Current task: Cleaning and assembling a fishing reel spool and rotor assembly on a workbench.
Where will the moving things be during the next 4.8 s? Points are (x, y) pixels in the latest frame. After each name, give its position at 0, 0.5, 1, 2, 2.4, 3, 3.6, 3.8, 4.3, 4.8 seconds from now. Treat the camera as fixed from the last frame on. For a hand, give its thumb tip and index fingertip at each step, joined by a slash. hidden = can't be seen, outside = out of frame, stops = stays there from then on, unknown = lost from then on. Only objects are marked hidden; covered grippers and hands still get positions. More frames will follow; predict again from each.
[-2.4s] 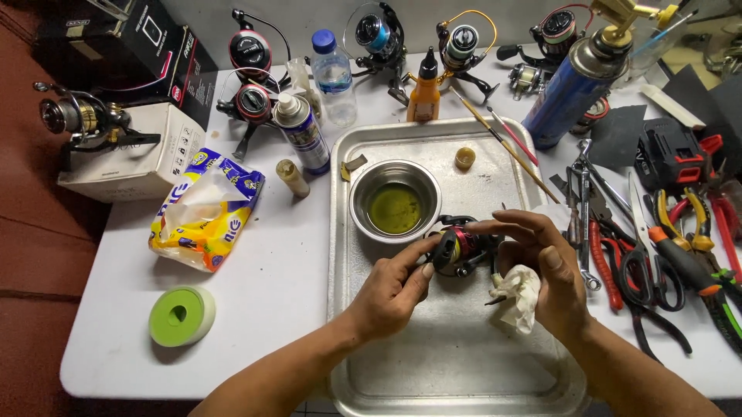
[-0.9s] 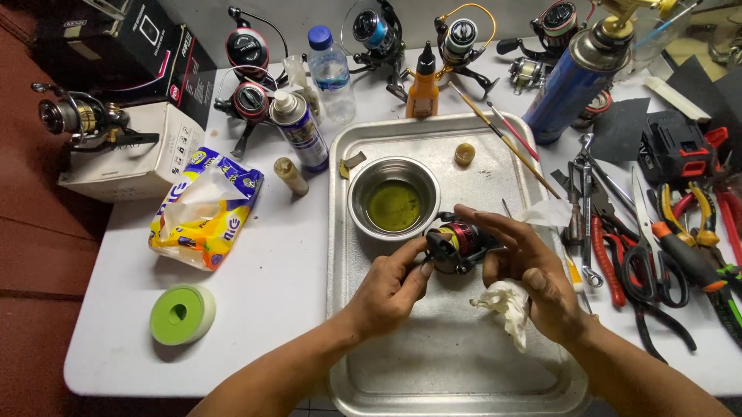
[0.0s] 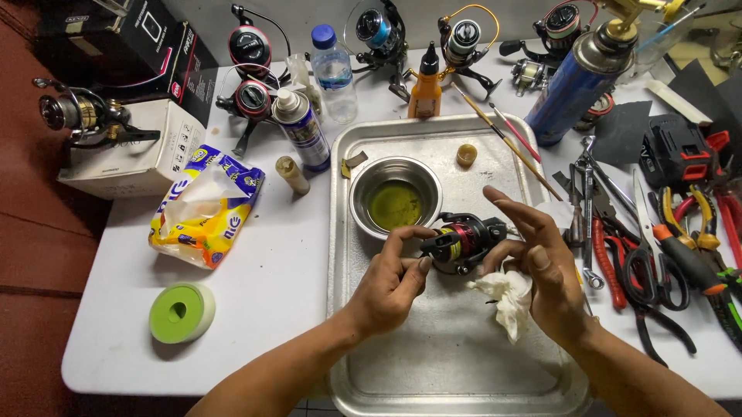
crumpled white tissue: (508, 300) (520, 321) (522, 317) (538, 341) (524, 316) (535, 333) (534, 337) (530, 330) (525, 323) (537, 332)
left hand: (431, 266)/(435, 238) (427, 267)/(434, 242) (432, 269)/(449, 239) (417, 263)/(430, 221) (423, 265)/(442, 227) (422, 261)/(434, 233) (422, 263)/(438, 226) (421, 264)/(431, 235) (428, 269)/(451, 243) (429, 264)/(432, 219)
right hand: (532, 254)/(501, 208) (538, 261)/(486, 272) (542, 252)/(494, 241) (538, 279)/(483, 307) (539, 249)/(486, 252) (548, 280)/(478, 287) (550, 285)/(477, 280) (555, 278)/(478, 282) (552, 263)/(493, 207) (559, 268)/(495, 303)

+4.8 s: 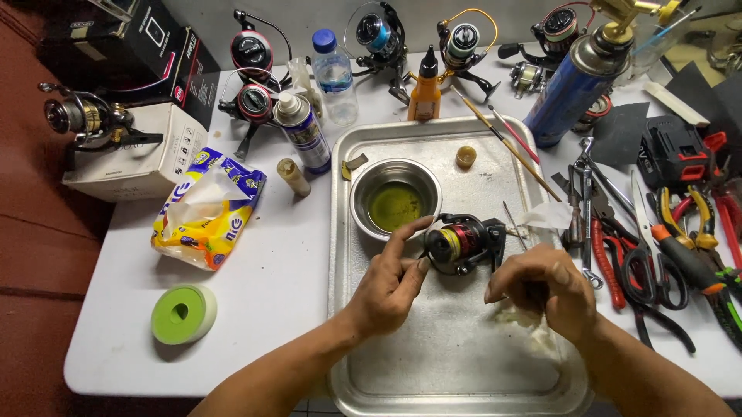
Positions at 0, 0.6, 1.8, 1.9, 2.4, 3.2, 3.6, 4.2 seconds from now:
crumpled white tissue: (534, 330) (524, 322) (528, 335) (527, 338) (522, 320) (522, 321) (527, 325) (529, 336)
left hand: (428, 264)/(432, 220) (430, 266)/(442, 238) (429, 262)/(431, 220) (426, 263)/(430, 224) (431, 266)/(440, 240) (428, 263)/(443, 240) (427, 262)/(432, 237) (430, 265)/(433, 223)
right hand: (556, 267)/(494, 302) (541, 267)/(475, 232) (544, 279)/(479, 290) (543, 282)/(482, 303) (549, 263)/(485, 237) (561, 259)/(485, 231) (550, 257)/(480, 272) (552, 276)/(486, 297)

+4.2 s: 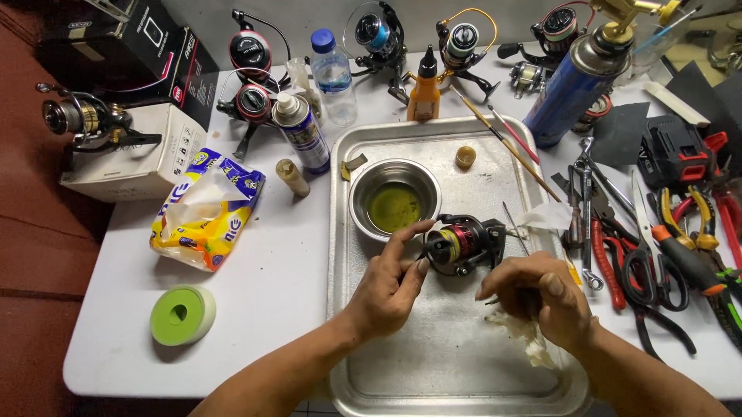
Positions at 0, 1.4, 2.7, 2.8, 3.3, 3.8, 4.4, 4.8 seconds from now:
black reel crank handle with knob: (431, 249) (432, 250) (457, 283) (437, 263) (434, 257) (432, 252) (434, 257) (436, 258)
crumpled white tissue: (527, 337) (518, 324) (556, 306) (548, 313) (527, 322) (533, 322) (522, 317) (521, 314)
left hand: (428, 266)/(431, 224) (427, 269)/(433, 228) (444, 300)/(456, 266) (435, 276)/(443, 243) (431, 275)/(440, 243) stops
right hand: (551, 277)/(484, 299) (544, 261)/(485, 240) (622, 231)/(540, 272) (607, 244)/(523, 271) (562, 270)/(500, 287) (585, 262)/(510, 281) (557, 270)/(496, 221) (556, 264)/(499, 232)

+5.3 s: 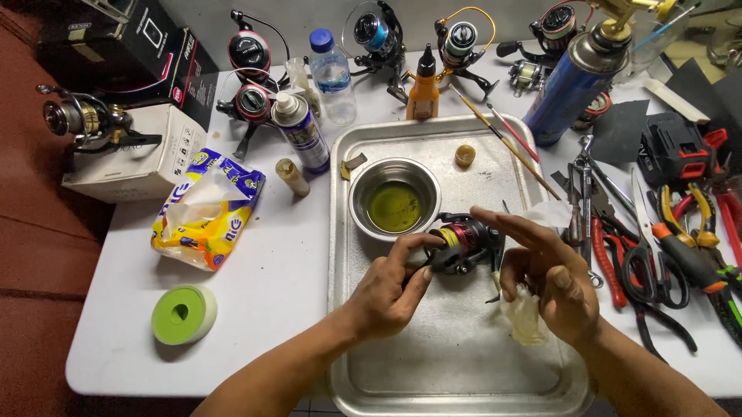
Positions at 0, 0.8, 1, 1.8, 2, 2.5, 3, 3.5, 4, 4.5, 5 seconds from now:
crumpled white tissue: (523, 315) (518, 315) (513, 314) (515, 328) (513, 313) (509, 308) (514, 308) (506, 314) (520, 326) (511, 312) (514, 332)
left hand: (431, 274)/(440, 244) (424, 270)/(441, 243) (425, 270)/(443, 245) (430, 270)/(436, 234) (430, 270)/(436, 236) (430, 268)/(441, 242) (423, 266)/(440, 243) (431, 273)/(436, 247) (426, 268)/(428, 218) (421, 266)/(435, 241) (416, 263)/(427, 224)
right hand: (556, 274)/(501, 219) (557, 264)/(483, 282) (549, 270)/(478, 284) (560, 280)/(480, 295) (554, 267)/(477, 271) (542, 273)/(481, 225) (566, 244)/(481, 248) (541, 287)/(483, 227) (536, 278)/(475, 276) (548, 262)/(472, 256) (541, 299)/(477, 307)

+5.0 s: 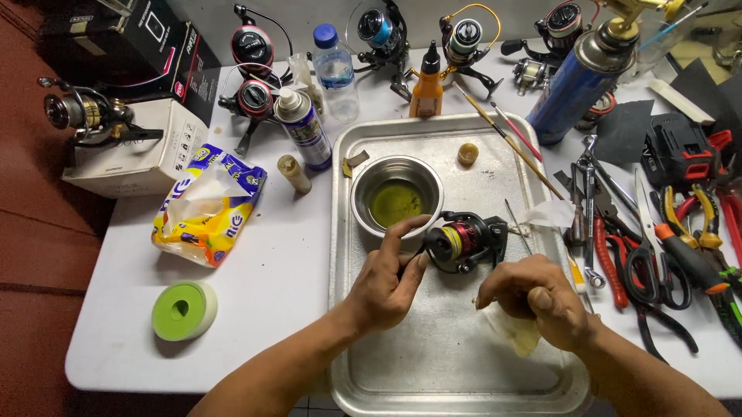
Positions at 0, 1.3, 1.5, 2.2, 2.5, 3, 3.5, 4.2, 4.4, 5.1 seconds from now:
crumpled white tissue: (517, 331) (510, 305) (511, 308) (509, 308) (512, 328) (500, 313) stops
left hand: (418, 261)/(430, 222) (428, 266)/(437, 239) (429, 266)/(440, 238) (429, 267)/(439, 238) (426, 263)/(427, 220) (427, 269)/(434, 239) (428, 265)/(436, 219) (427, 266)/(438, 237) stops
right hand: (544, 298)/(479, 306) (551, 267)/(480, 259) (546, 277)/(489, 225) (545, 294)/(487, 235) (543, 312)/(484, 315) (544, 284)/(484, 245) (541, 292)/(495, 216) (547, 287)/(480, 245) (542, 297)/(490, 227) (550, 279)/(486, 248)

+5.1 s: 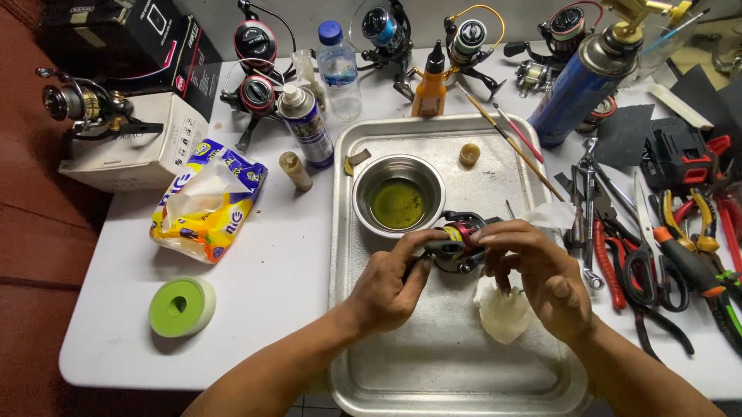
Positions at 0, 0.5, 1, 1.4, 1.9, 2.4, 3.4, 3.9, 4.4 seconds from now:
left hand: (429, 267)/(444, 235) (428, 260)/(428, 219) (429, 261)/(431, 213) (434, 270)/(445, 243) (432, 264)/(440, 232) (429, 264)/(450, 243) (429, 262)/(430, 220) (427, 264)/(436, 234) (425, 258)/(423, 209)
right hand: (556, 279)/(490, 248) (546, 292)/(476, 292) (535, 296)/(504, 210) (529, 310)/(470, 240) (562, 277)/(503, 277) (551, 285)/(483, 255) (556, 302)/(486, 309) (542, 287)/(484, 248) (561, 295)/(488, 311)

